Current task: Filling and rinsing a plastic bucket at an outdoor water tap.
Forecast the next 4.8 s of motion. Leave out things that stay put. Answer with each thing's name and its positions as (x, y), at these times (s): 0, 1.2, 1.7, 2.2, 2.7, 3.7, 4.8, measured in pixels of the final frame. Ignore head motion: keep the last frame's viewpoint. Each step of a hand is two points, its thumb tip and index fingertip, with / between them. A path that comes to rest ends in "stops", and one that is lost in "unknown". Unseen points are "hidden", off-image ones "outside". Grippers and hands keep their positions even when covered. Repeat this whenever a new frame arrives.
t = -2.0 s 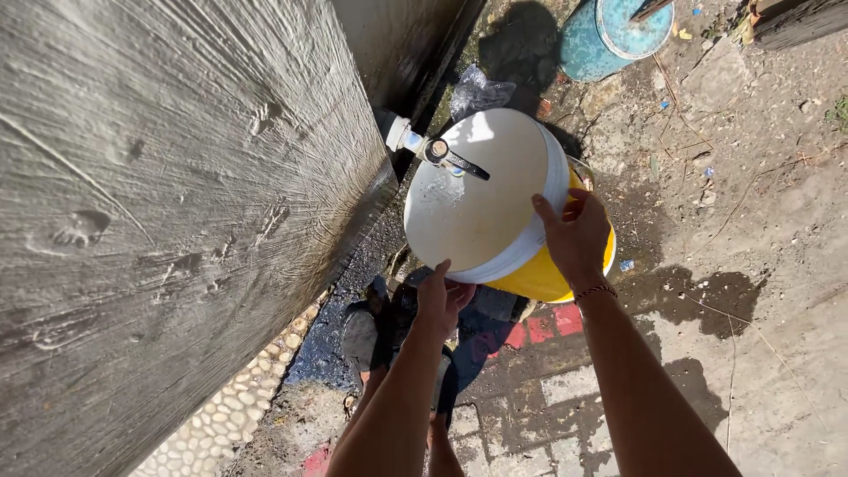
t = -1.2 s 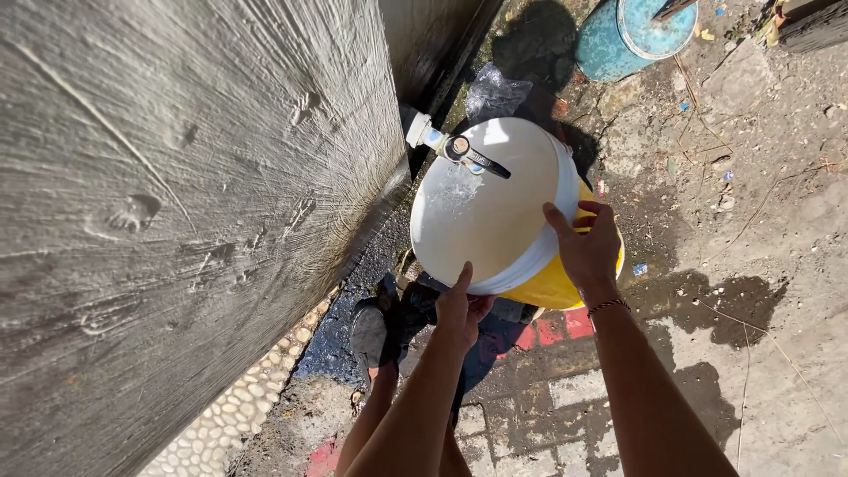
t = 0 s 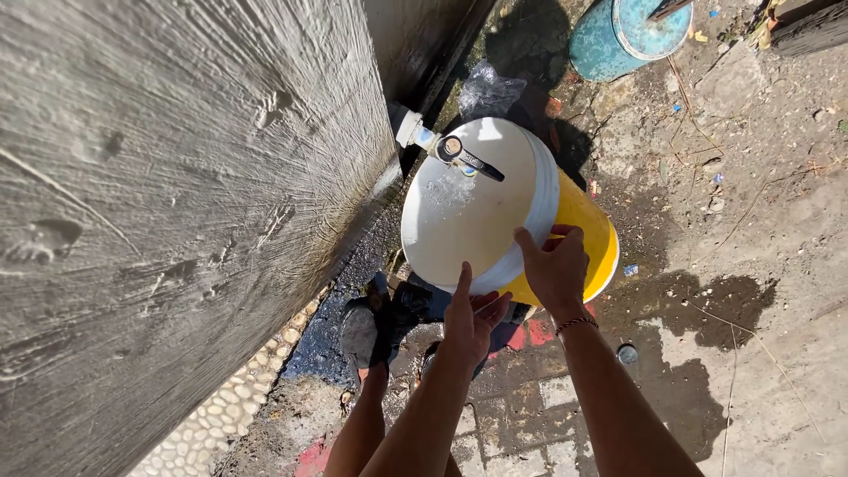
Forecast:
yellow plastic bucket with white rim: (506, 212) (499, 190) (500, 186) (500, 180) (490, 195) (507, 208) (491, 204)
left hand: (462, 269)/(483, 281) (439, 238)/(451, 250) (428, 229)/(443, 245) (446, 212)/(465, 226) (443, 248)/(460, 255) (434, 269)/(447, 284) (418, 136)/(433, 144)
right hand: (517, 233)/(553, 235) (514, 191)/(553, 193) (519, 193)/(556, 192) (485, 204)/(532, 204) (492, 196)/(530, 194) (512, 201)/(549, 188) (551, 216)/(587, 201)

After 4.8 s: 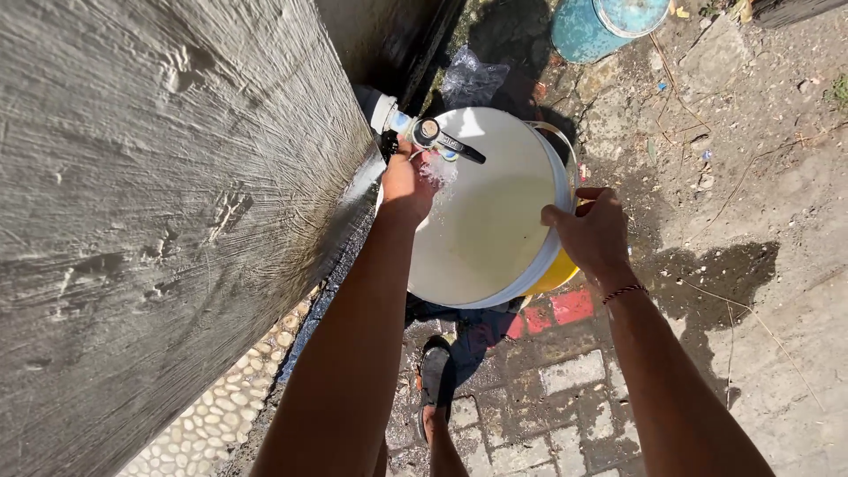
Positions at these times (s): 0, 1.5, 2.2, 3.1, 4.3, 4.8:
yellow plastic bucket with white rim: (484, 208) (485, 197) (496, 198) (510, 199) (557, 177) (594, 151)
left hand: (406, 143)/(422, 150) (420, 266)/(426, 266) (422, 256)/(391, 281) (449, 259)/(458, 267) (464, 163)/(475, 185) (456, 146)/(462, 149)
right hand: (545, 217)/(582, 199) (588, 182)/(576, 184) (581, 254)/(564, 250) (522, 248)/(567, 255) (529, 163)/(569, 173) (499, 153)/(548, 146)

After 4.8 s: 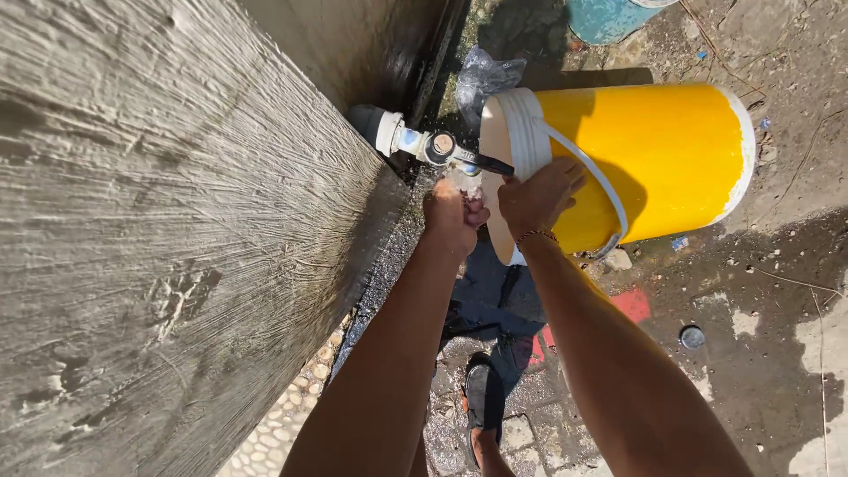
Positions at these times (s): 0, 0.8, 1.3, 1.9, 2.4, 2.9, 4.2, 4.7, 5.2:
yellow plastic bucket with white rim: (617, 167) (585, 131) (551, 105) (705, 91) (845, 23) (764, 156) outside hidden hidden
black tap lever handle: (477, 159) (477, 159) (477, 159) (477, 159) (425, 110) outside hidden hidden hidden
left hand: (461, 176)/(467, 180) (431, 139)/(454, 135) (445, 134)/(450, 132) (451, 193)/(452, 198) (437, 177)/(427, 156) (409, 116)/(392, 108) unknown
right hand: (509, 179)/(564, 167) (460, 166)/(473, 154) (462, 163)/(473, 155) (521, 192)/(593, 136) (580, 162)/(659, 109) (588, 207)/(655, 191) outside unknown

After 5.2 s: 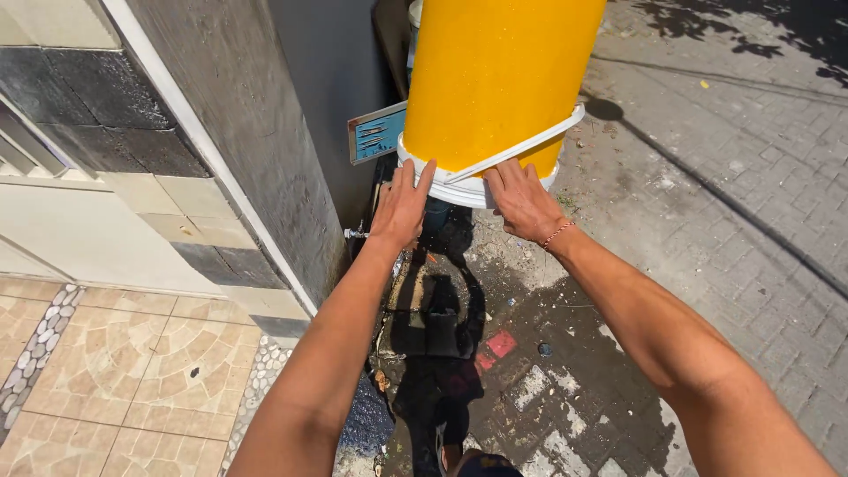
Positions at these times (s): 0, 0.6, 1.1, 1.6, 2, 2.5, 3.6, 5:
yellow plastic bucket with white rim: (497, 86) (369, 125) (199, 216) (104, 301) (143, 303) (152, 315) (107, 295) (22, 291)
left hand: (411, 215)/(429, 160) (340, 271)/(347, 232) (231, 373)/(221, 327) (209, 438)/(185, 405) (233, 430)/(205, 394) (240, 435)/(213, 394) (209, 459)/(180, 402) (153, 443)/(128, 409)
right hand: (506, 221)/(487, 171) (443, 245)/(401, 217) (333, 306)/(276, 298) (284, 325)/(236, 337) (288, 327)/(254, 328) (291, 330)/(259, 330) (281, 349)/(243, 342) (213, 330)/(188, 342)

